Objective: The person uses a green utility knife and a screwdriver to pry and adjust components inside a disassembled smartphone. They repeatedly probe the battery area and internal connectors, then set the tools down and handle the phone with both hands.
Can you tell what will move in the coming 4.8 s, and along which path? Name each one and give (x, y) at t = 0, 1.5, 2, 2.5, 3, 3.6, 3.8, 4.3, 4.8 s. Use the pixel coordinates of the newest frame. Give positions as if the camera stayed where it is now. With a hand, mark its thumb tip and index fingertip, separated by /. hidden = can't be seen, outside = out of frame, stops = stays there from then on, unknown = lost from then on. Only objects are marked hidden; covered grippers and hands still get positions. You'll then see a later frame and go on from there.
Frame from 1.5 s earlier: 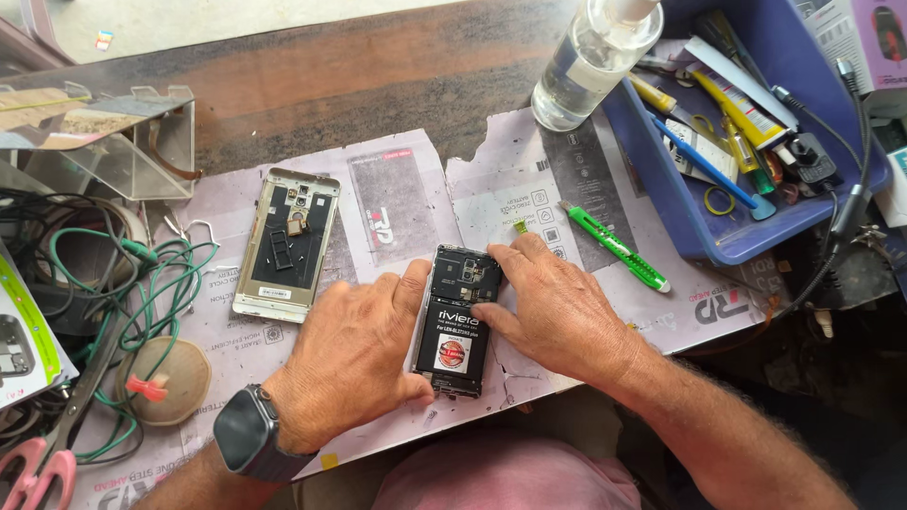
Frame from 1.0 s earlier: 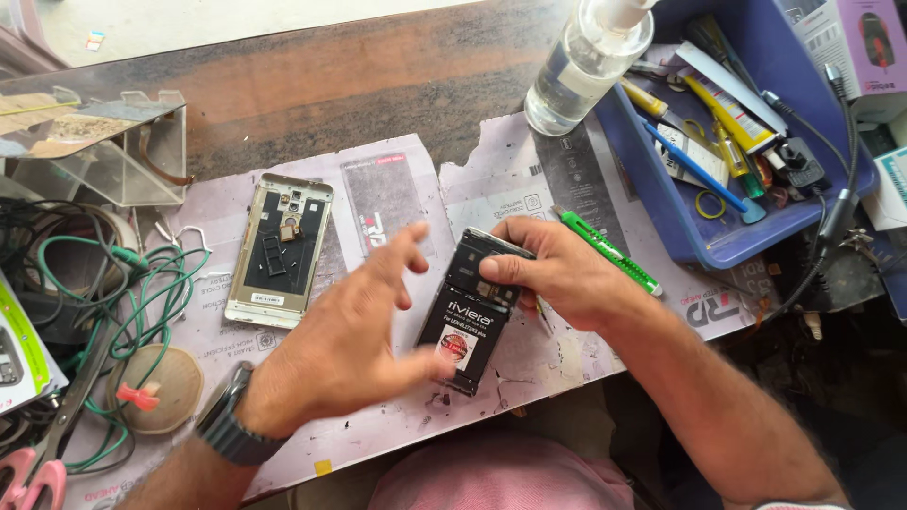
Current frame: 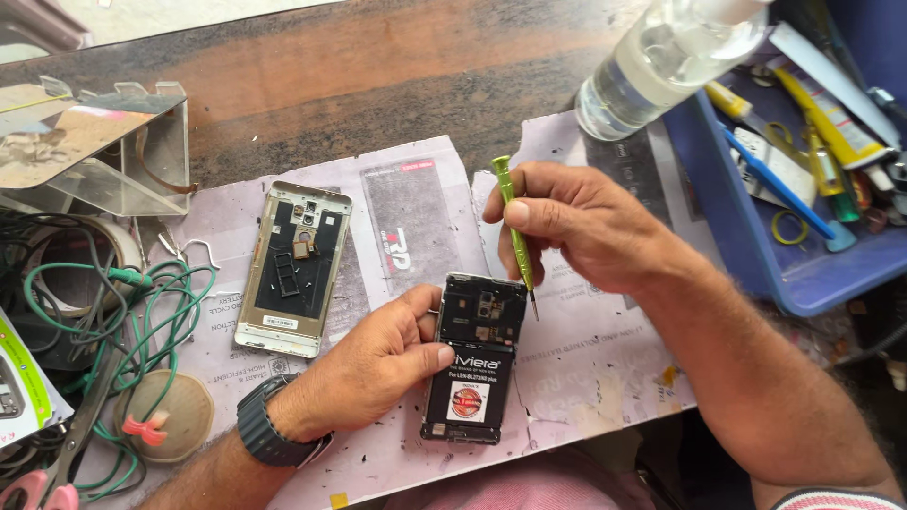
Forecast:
small lime-green screwdriver: (516, 234) (537, 189) (538, 182) (527, 192) (539, 197) (542, 200) (539, 202) (538, 207) (536, 225)
right hand: (515, 207)/(492, 217) (552, 163)/(532, 171) (555, 155)/(536, 165) (540, 171)/(521, 176) (544, 172)/(525, 180) (543, 176)/(525, 185) (542, 178)/(525, 186) (543, 188)/(526, 195) (541, 225)/(528, 215)

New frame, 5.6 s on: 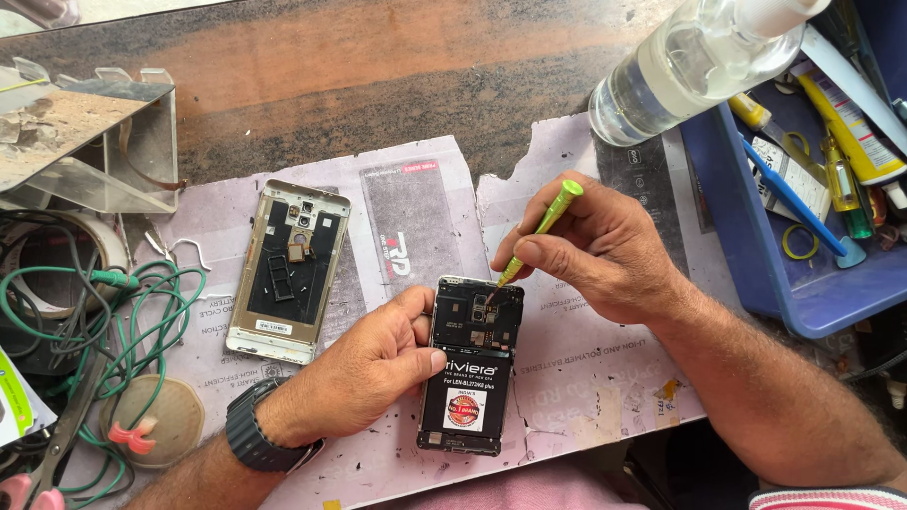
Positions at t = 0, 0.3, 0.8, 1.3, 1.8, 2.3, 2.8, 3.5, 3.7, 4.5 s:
small lime-green screwdriver: (534, 239) (523, 259) (527, 268) (520, 306) (508, 419) (483, 447) (510, 504) (490, 453) (477, 451) (481, 452)
right hand: (533, 248)/(528, 232) (521, 274)/(516, 254) (522, 285)/(517, 265) (511, 329)/(519, 308) (515, 422)/(496, 401) (486, 448)/(456, 414) (489, 460)/(475, 456) (476, 428)/(460, 414) (469, 439)/(449, 419) (477, 447)/(455, 422)

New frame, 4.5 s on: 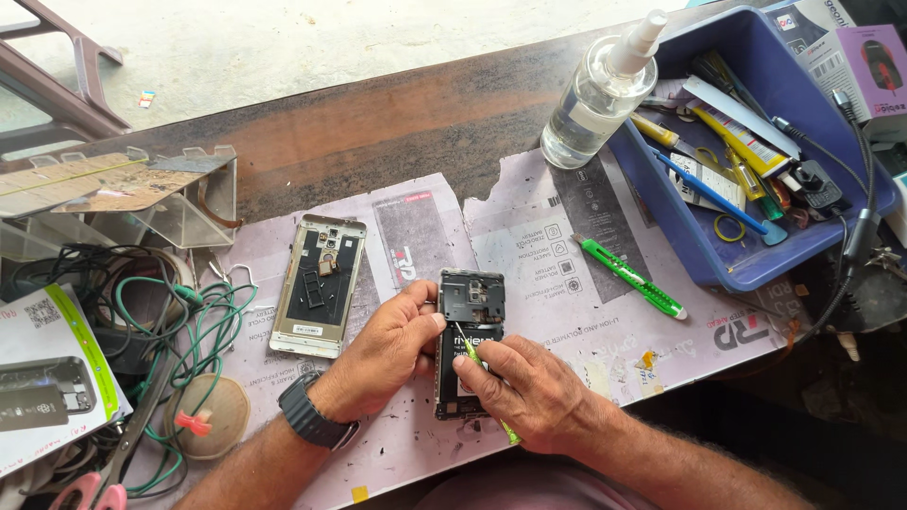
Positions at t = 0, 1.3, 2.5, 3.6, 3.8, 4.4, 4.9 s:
opened black smartphone with battery: (469, 344) (477, 347) (466, 352) (452, 363) (443, 372) stops
small lime-green screwdriver: (486, 382) (535, 296) (579, 297) (596, 296) stops
green utility knife: (632, 278) (632, 278) (632, 278) (545, 372) (557, 420) (546, 369) (573, 382)
left hand: (440, 319)/(460, 307) (450, 323)/(457, 313) (442, 324)/(454, 268) (423, 332)/(442, 286) (432, 333)/(441, 289) (441, 332)/(440, 288) (445, 337)/(446, 293)
right hand: (486, 398)/(463, 359) (509, 332)/(526, 285) (574, 302)/(552, 286) (596, 466)/(571, 318) (548, 449)/(557, 359) (516, 355)/(517, 326) (556, 379)/(534, 337)

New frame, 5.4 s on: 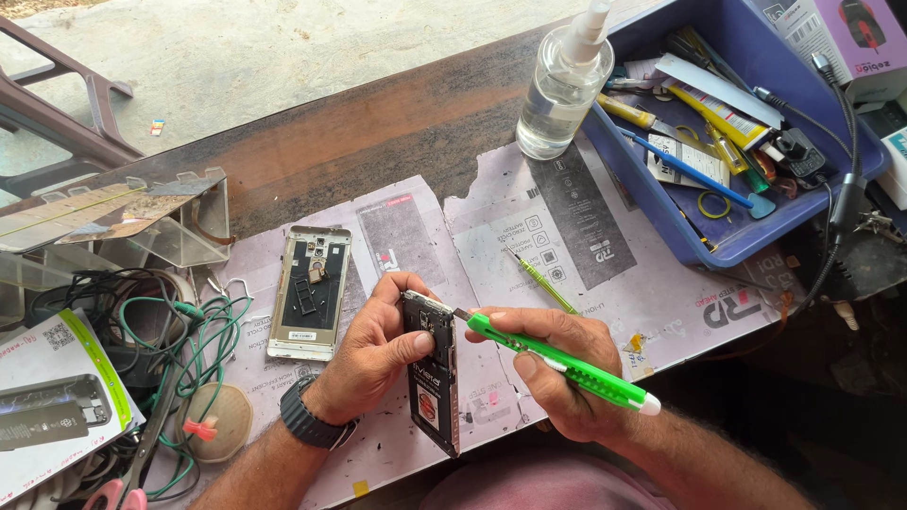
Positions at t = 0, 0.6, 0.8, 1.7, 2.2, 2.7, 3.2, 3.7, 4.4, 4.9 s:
opened black smartphone with battery: (431, 373) (432, 371) (429, 378) (433, 384) (433, 384) (433, 385) (429, 384) (435, 368) (446, 357) (442, 352)
green utility knife: (561, 363) (560, 317) (557, 329) (559, 328) (560, 334) (560, 326) (603, 321) (560, 251) stops
left hand: (426, 336)/(427, 291) (437, 337)/(428, 288) (453, 353)/(433, 298) (466, 368)/(430, 301) (465, 366)/(430, 304) (466, 366)/(431, 304) (466, 367)/(428, 307) (427, 333)/(432, 306) (419, 312)/(425, 284) (407, 312)/(423, 291)
right hand: (524, 356)/(495, 319) (535, 318)/(505, 298) (523, 326)/(503, 307) (518, 328)/(513, 313) (514, 333)/(510, 318) (519, 325)/(514, 313) (538, 300)/(540, 273) (515, 322)/(506, 274) (478, 308)/(459, 290) (475, 303)/(457, 294)

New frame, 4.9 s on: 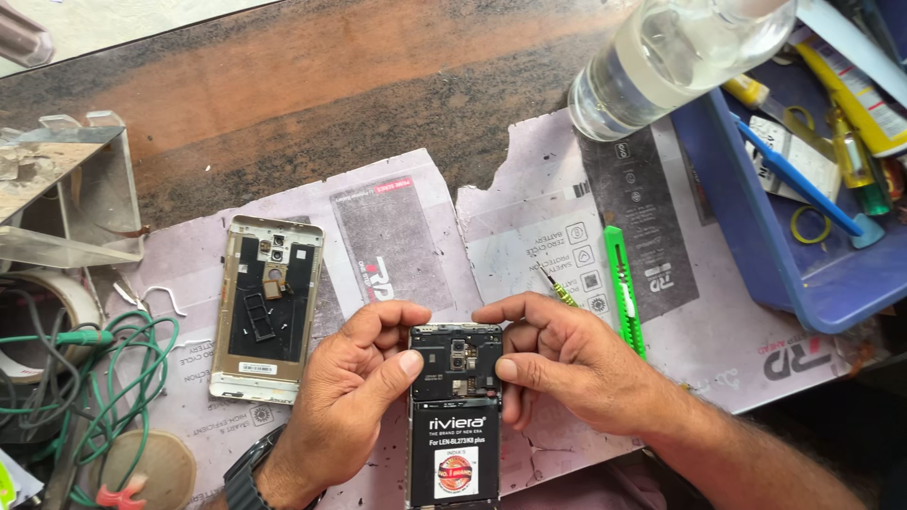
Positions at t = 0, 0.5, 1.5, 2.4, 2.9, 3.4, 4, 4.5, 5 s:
opened black smartphone with battery: (455, 419) (457, 417) (459, 412) (457, 411) (456, 415) (457, 413) (454, 404) (444, 388) (420, 374)
left hand: (411, 358)/(431, 318) (409, 355)/(433, 320) (404, 350)/(429, 313) (413, 359)/(432, 323) (416, 354)/(426, 314) (417, 356)/(425, 313) (426, 390)/(432, 294) (435, 403)/(462, 319) (357, 334)/(453, 324)
right hand: (505, 359)/(476, 324) (505, 356)/(477, 322) (507, 354)/(483, 322) (513, 366)/(491, 334) (512, 360)/(486, 326) (514, 381)/(486, 317) (508, 393)/(487, 319) (516, 365)/(500, 304) (468, 451)/(481, 452)

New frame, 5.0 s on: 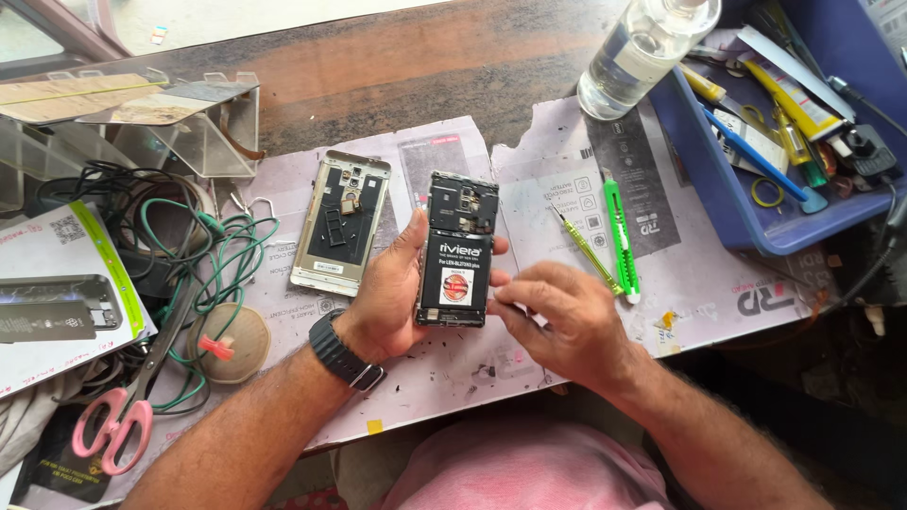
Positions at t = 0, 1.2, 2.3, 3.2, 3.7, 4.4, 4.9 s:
small lime-green screwdriver: (585, 249) (585, 249) (585, 249) (566, 256) (554, 260) (531, 270) (531, 270)
green utility knife: (621, 238) (628, 352) (551, 332) (641, 222) stops
left hand: (417, 210)/(483, 216) (428, 214)/(476, 220) (437, 220)/(486, 227) (451, 228)/(481, 218) (440, 231)/(463, 213) (434, 231)/(456, 210) (455, 220)/(486, 214)
right hand: (492, 306)/(503, 294) (567, 344)/(573, 297) (499, 343)/(492, 312) (582, 256)/(575, 213) (559, 257)/(571, 227) (659, 226)/(666, 208) (796, 134)/(798, 133)

